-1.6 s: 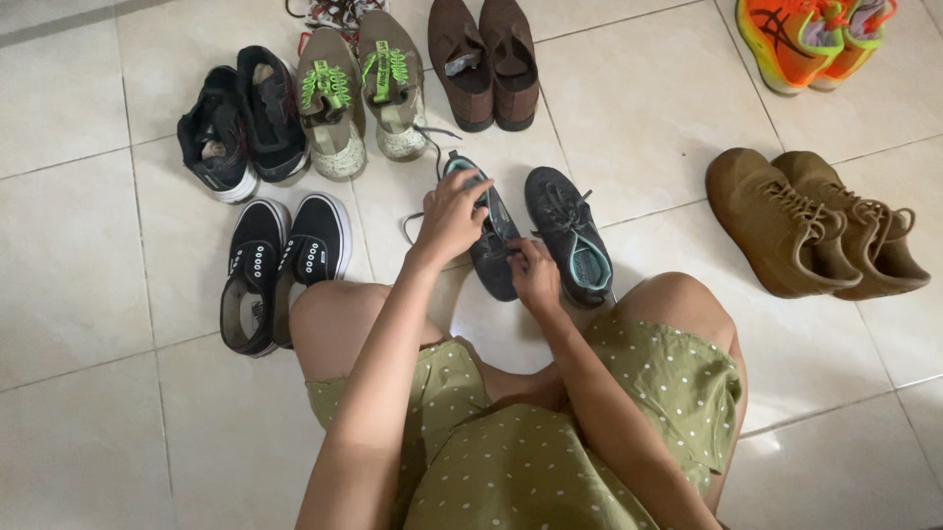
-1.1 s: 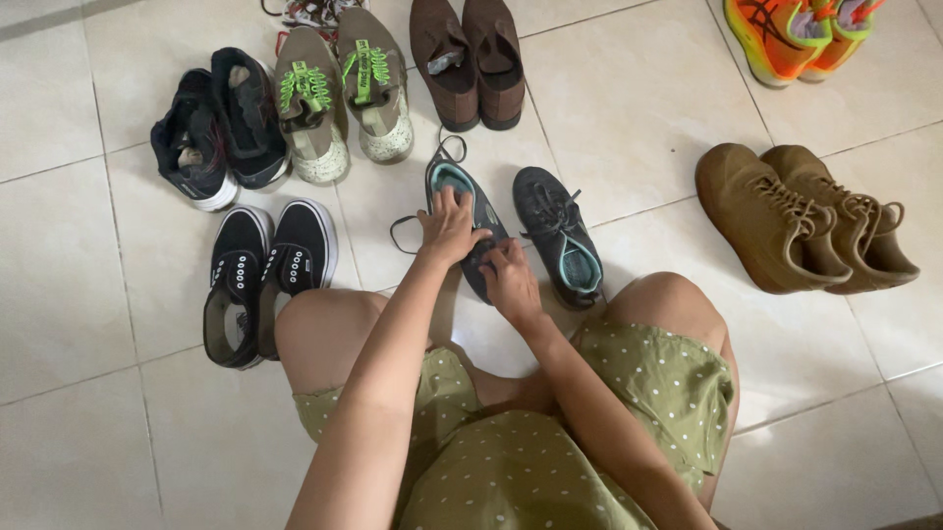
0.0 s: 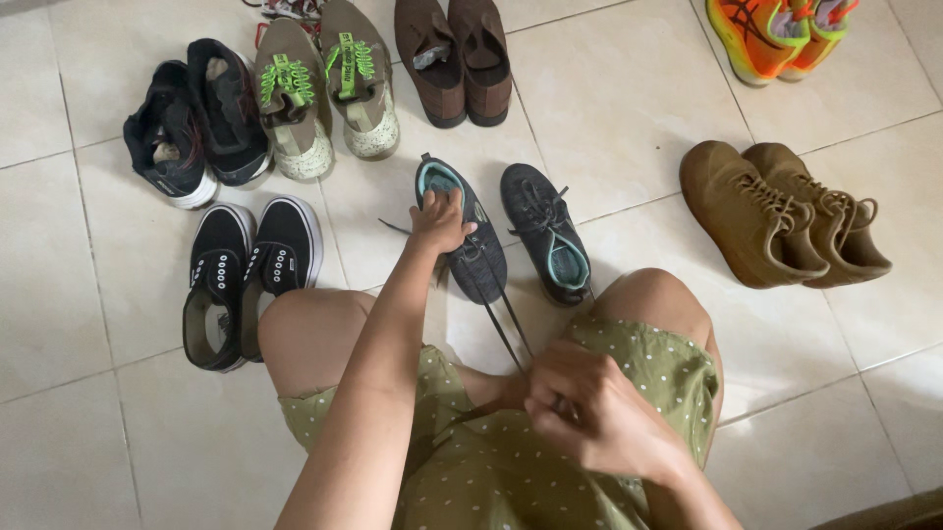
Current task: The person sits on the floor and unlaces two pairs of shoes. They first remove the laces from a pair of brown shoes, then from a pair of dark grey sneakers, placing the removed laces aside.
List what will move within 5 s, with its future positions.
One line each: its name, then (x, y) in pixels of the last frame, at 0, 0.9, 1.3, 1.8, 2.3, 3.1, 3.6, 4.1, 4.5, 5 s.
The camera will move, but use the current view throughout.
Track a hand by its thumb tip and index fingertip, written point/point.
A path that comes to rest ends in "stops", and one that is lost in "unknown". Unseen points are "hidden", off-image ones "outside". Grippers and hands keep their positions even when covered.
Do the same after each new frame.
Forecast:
dark grey shoelace: (504, 327) (510, 301) (509, 316) (514, 317) (504, 323) (490, 337) (491, 331) (493, 325) (492, 325) (500, 322)
left hand: (475, 227)/(456, 196) (475, 228)/(456, 194) (480, 226)/(467, 209) (483, 233)/(459, 231) (479, 239)/(459, 220) (488, 234)/(461, 223) (465, 270)/(460, 249) (465, 271)/(461, 249) (459, 262)/(456, 246) (454, 249)/(457, 228)
right hand: (541, 409)/(556, 413) (501, 304)/(514, 304) (489, 261)/(496, 256) (507, 254)/(505, 259) (483, 268)/(494, 254) (491, 325)/(494, 323) (471, 291)/(488, 292) (485, 274)/(479, 277) (472, 286)/(468, 286) (506, 294)/(507, 279)

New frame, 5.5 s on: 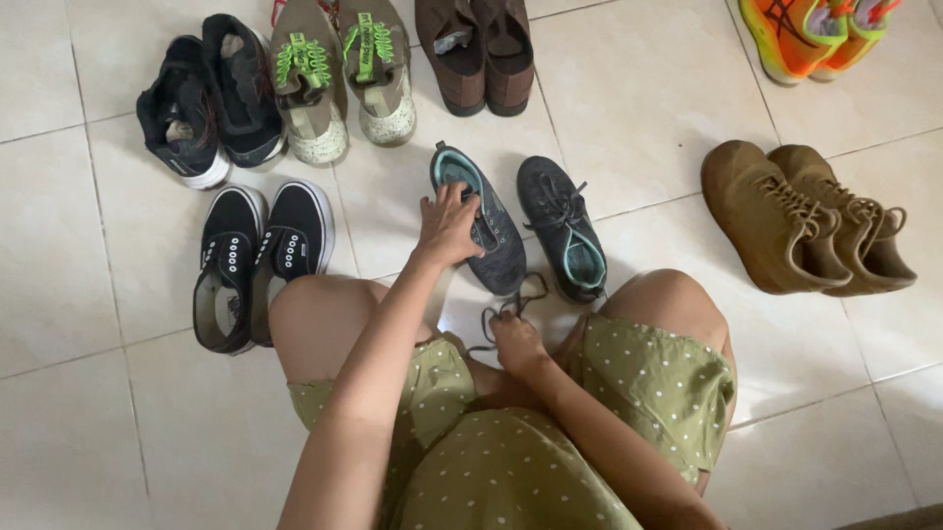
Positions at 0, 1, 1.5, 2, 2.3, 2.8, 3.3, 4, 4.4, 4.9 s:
dark grey sneaker with teal lining: (480, 221) (490, 229) (490, 229) (490, 229) (490, 229) (447, 223) (417, 228) (393, 220) stops
dark grey sneaker with teal lining: (561, 228) (561, 228) (561, 228) (561, 228) (561, 228) (564, 230) (521, 212) (536, 255) (539, 244) (528, 222)
dark grey shoelace: (508, 308) (422, 54) hidden hidden hidden hidden hidden hidden hidden hidden
dark grey shoelace: (560, 211) (560, 211) (560, 211) (560, 211) (560, 211) (560, 211) (560, 211) (560, 211) (534, 262) (533, 252)
left hand: (484, 255)/(475, 212) (438, 146)/(440, 140) (420, 97)/(418, 81) (417, 117)/(418, 103) (449, 182)/(462, 174) (419, 243)/(419, 245) (440, 229)/(440, 251) (461, 235)/(450, 236) (515, 273)/(507, 242) (507, 270)/(504, 267)
right hand: (506, 341)/(499, 329) (437, 24)/(439, 13) unknown

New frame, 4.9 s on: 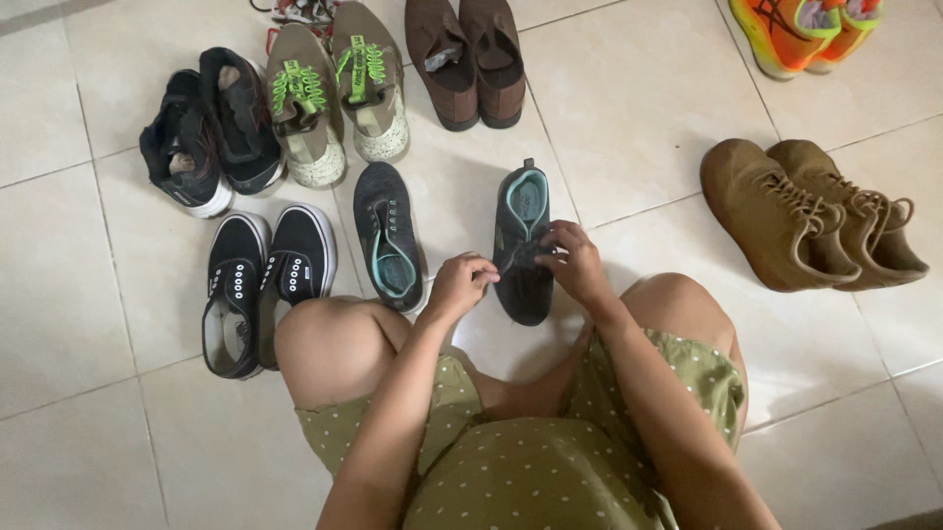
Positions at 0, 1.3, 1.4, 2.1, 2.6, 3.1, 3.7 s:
dark grey shoelace: (522, 258) (524, 263) (526, 262) (536, 200) (513, 241) (505, 246) (509, 251)
left hand: (496, 276)/(493, 273) (475, 292)/(471, 301) (471, 273)/(471, 285) (543, 234)/(540, 234) (554, 332)/(541, 325) (493, 232)/(496, 233) (506, 243)/(506, 241)
right hand: (541, 254)/(544, 241) (638, 181)/(638, 182) (640, 167)/(641, 168) (572, 111)/(576, 110) (497, 202)/(479, 195) (515, 234)/(517, 231) (522, 239)/(517, 247)

